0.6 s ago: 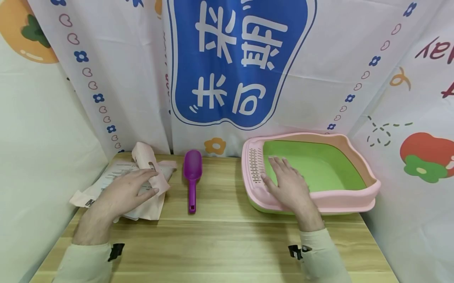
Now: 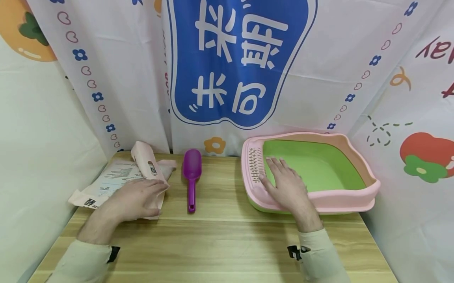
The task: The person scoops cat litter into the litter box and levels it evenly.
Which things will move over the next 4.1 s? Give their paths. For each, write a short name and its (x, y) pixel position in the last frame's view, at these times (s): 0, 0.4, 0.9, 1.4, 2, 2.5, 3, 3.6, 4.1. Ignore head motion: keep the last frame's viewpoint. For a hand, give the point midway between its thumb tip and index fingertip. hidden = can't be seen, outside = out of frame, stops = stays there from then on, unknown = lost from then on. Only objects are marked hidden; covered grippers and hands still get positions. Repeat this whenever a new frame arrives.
pale pink cat litter bag: (126, 184) (127, 184) (127, 179) (130, 172) (132, 168) (139, 165) (149, 166) (154, 168) (156, 167)
purple plastic scoop: (192, 174) (192, 174) (192, 174) (192, 174) (192, 174) (192, 174) (198, 174) (202, 176) (202, 176)
silver bag clip: hidden hidden hidden hidden (148, 161) (150, 163) (159, 166) (165, 167) (169, 164)
left hand: (160, 199) (154, 205) (152, 195) (143, 182) (135, 174) (144, 166) (157, 165) (161, 168) (161, 171)
right hand: (258, 166) (257, 167) (256, 167) (255, 167) (250, 169) (237, 168) (212, 167) (185, 168) (176, 171)

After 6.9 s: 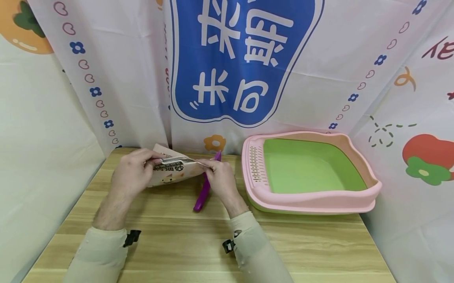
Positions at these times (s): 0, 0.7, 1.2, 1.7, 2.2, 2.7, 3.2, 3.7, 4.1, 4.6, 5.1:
silver bag clip: (171, 160) (170, 160) (177, 167) (183, 187) (190, 207) (192, 224) (192, 230) (191, 235) (188, 233) (183, 233) (183, 233)
left hand: (154, 158) (157, 157) (167, 166) (177, 185) (186, 206) (188, 223) (185, 233) (182, 241) (183, 233) (184, 215) (180, 195)

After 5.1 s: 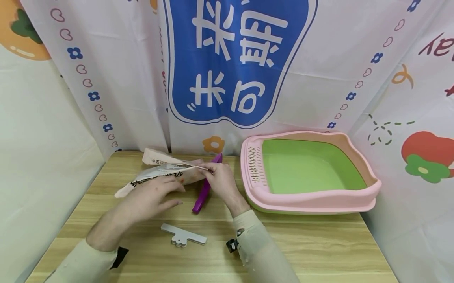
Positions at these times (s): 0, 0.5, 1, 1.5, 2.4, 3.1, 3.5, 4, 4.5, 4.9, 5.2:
left hand: (178, 197) (171, 180) (167, 173) (168, 177) (162, 183) (160, 171) (159, 168) (160, 168) (159, 166) (163, 162) (163, 161)
right hand: (192, 167) (192, 167) (192, 167) (192, 167) (192, 168) (197, 156) (201, 154) stops

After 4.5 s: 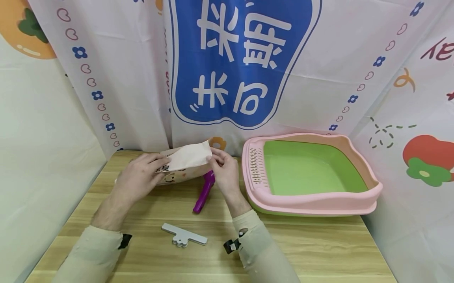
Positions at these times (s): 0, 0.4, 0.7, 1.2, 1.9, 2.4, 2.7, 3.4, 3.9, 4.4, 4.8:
left hand: (162, 165) (166, 162) (166, 161) (160, 169) (160, 168) (160, 168) (160, 169) (160, 169) (159, 170) (162, 176) (165, 176)
right hand: (202, 152) (202, 153) (202, 153) (206, 153) (210, 152) (213, 148) (202, 152) (192, 159) (187, 164) stops

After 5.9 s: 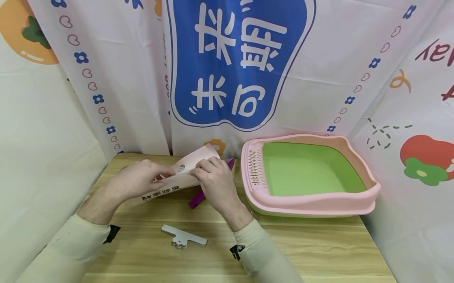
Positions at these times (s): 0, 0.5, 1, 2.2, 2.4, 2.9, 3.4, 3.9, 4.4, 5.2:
pale pink cat litter bag: (175, 178) (170, 174) (168, 166) (159, 168) (160, 169) stops
purple plastic scoop: (202, 194) (202, 194) (202, 194) (202, 194) (202, 194) (202, 194) (202, 194) (209, 169) (212, 172) (211, 173)
left hand: (164, 180) (162, 167) (155, 151) (131, 142) (138, 144) (147, 152) (144, 145) (139, 142) (140, 143) (142, 146)
right hand: (186, 173) (186, 172) (189, 174) (203, 173) (199, 175) (201, 175) (206, 175) (188, 197) (187, 199) (199, 195)

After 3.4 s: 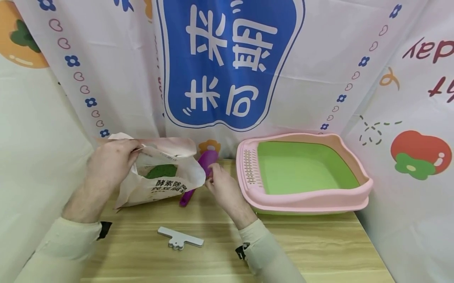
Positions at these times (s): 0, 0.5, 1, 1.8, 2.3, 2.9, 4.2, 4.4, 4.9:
purple plastic scoop: (203, 169) (202, 169) (205, 172) (205, 173) (208, 173) (212, 156) (228, 174) (213, 180) (199, 189)
left hand: (137, 147) (133, 144) (134, 145) (136, 148) (136, 148) (137, 150) (144, 153) (146, 156) (155, 166)
right hand: (201, 176) (184, 198) (182, 200) (195, 196) (208, 185) (220, 164) (255, 172) (238, 178) (206, 190)

